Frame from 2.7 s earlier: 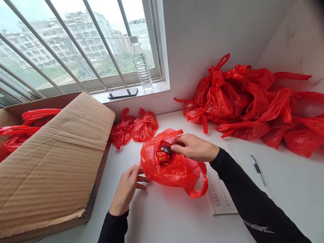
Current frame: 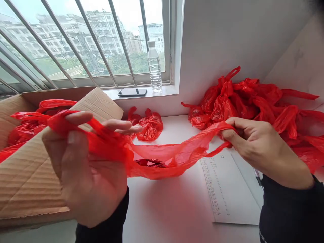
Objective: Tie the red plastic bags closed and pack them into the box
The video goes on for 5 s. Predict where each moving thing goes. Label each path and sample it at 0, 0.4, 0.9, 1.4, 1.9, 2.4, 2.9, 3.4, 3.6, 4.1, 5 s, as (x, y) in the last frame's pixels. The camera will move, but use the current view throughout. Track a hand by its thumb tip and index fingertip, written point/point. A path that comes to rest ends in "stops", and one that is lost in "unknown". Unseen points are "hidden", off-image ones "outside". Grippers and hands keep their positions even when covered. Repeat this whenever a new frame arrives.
red plastic bag with snack packets: (159, 162) (172, 172) (171, 188) (170, 183) (178, 174) (170, 174) (167, 149) (170, 149) (169, 149) (167, 149) (167, 158)
left hand: (91, 128)/(99, 122) (187, 167)/(180, 149) (185, 150)/(183, 169) (182, 152)/(185, 162) (166, 145)/(174, 136) (159, 144)/(152, 152) (139, 130)/(137, 139) (167, 137)/(156, 130) (164, 138)/(156, 134) (156, 136)/(157, 137) (172, 145)/(174, 138)
right hand: (214, 132)/(221, 144) (197, 167)/(195, 157) (186, 152)/(183, 149) (190, 156)/(187, 152) (177, 143)/(167, 137) (181, 141)/(182, 152) (198, 140)/(208, 149) (170, 140)/(170, 133) (169, 146)/(168, 135) (166, 155)/(164, 142) (178, 160)/(171, 157)

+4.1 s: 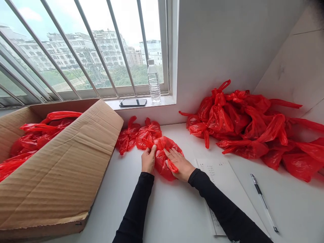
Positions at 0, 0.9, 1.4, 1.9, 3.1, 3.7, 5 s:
red plastic bag with snack packets: (167, 157) (167, 166) (166, 165) (168, 135) (170, 133) stops
red plastic bag with snack packets: (220, 120) (220, 120) (220, 120) (220, 120) hidden (171, 184) (174, 187)
left hand: (156, 144)/(157, 146) (172, 153)/(173, 147) (154, 150)/(152, 140) (145, 159)/(144, 151) (153, 167)/(154, 161) (165, 184)/(164, 170) (160, 181)/(159, 171)
right hand: (166, 163)/(164, 150) (178, 168)/(170, 165) (173, 179)/(163, 153) (170, 142)/(169, 133) unknown

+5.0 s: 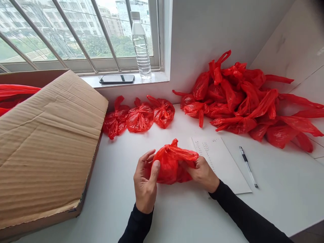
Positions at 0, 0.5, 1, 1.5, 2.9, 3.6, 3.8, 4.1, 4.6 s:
red plastic bag with snack packets: (171, 165) (179, 157) (180, 163) (175, 167) (172, 164) (174, 166) (174, 161) (173, 159) (171, 159)
left hand: (156, 161)/(155, 152) (164, 159)/(165, 151) (178, 170)/(172, 156) (163, 159)/(168, 156) (169, 164)/(169, 158) (168, 163)/(171, 162) (173, 170)/(174, 158) (180, 177)/(176, 163) (167, 162)/(169, 159)
right hand: (180, 160)/(179, 164) (188, 152)/(181, 145) (182, 158)/(178, 154) (178, 165)/(174, 161) (177, 167)/(176, 161) (178, 169)/(174, 158) (181, 160)/(177, 154) (183, 157)/(178, 153) (180, 163)/(175, 156)

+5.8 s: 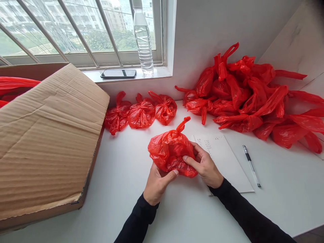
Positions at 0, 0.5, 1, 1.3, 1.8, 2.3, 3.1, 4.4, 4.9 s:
red plastic bag with snack packets: (172, 153) (169, 154) (168, 154) (170, 154) (164, 152) (165, 151) (162, 153) (162, 161) (171, 160)
left hand: (178, 169)/(172, 154) (173, 164)/(168, 154) (171, 167)/(165, 157) (173, 170)/(169, 160) (172, 163)/(165, 158) (171, 162)/(164, 154) (166, 160)/(161, 150) (166, 167)/(171, 160) (181, 169)/(179, 155)
right hand: (184, 156)/(182, 144) (180, 163)/(177, 146) (180, 163)/(177, 146) (181, 161)/(179, 150) (180, 164)/(178, 144) (181, 162)/(179, 143) (181, 162)/(176, 148) (179, 169)/(176, 163) (188, 156)/(182, 154)

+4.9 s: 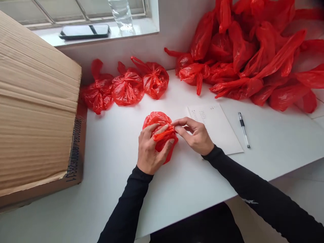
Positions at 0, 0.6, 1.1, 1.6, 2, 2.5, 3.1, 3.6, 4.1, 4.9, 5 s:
red plastic bag with snack packets: (159, 133) (146, 134) (109, 129) (100, 127) (151, 131) (158, 137) (162, 138) stops
left hand: (171, 141)/(168, 127) (146, 129)/(134, 117) (105, 122)/(99, 114) (112, 128)/(103, 120) (157, 145)/(160, 134) (158, 144)/(158, 132) (162, 148)/(160, 138) (157, 143)/(156, 137) (158, 143)/(151, 134) (144, 140)/(141, 134) (140, 140)/(140, 138)
right hand: (177, 127)/(171, 126) (182, 122)/(177, 120) (179, 128)/(173, 127) (174, 131)/(169, 132) (168, 137)/(164, 132) (181, 128)/(179, 130) (172, 137)/(172, 141) (167, 138)/(166, 128) (169, 134)/(169, 127) (190, 115)/(188, 110) (195, 112)/(187, 104)

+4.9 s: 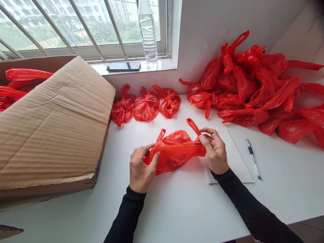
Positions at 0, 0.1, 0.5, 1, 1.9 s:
red plastic bag with snack packets: (174, 151) (174, 152) (171, 159) (172, 160) (160, 140)
left hand: (159, 153)/(157, 147) (155, 152)/(156, 150) (148, 158)/(142, 160) (144, 155)/(150, 157) (137, 108)/(144, 112)
right hand: (201, 136)/(200, 131) (206, 135)/(199, 126) (178, 160)/(181, 161) (189, 161)/(184, 143) (199, 110)/(190, 111)

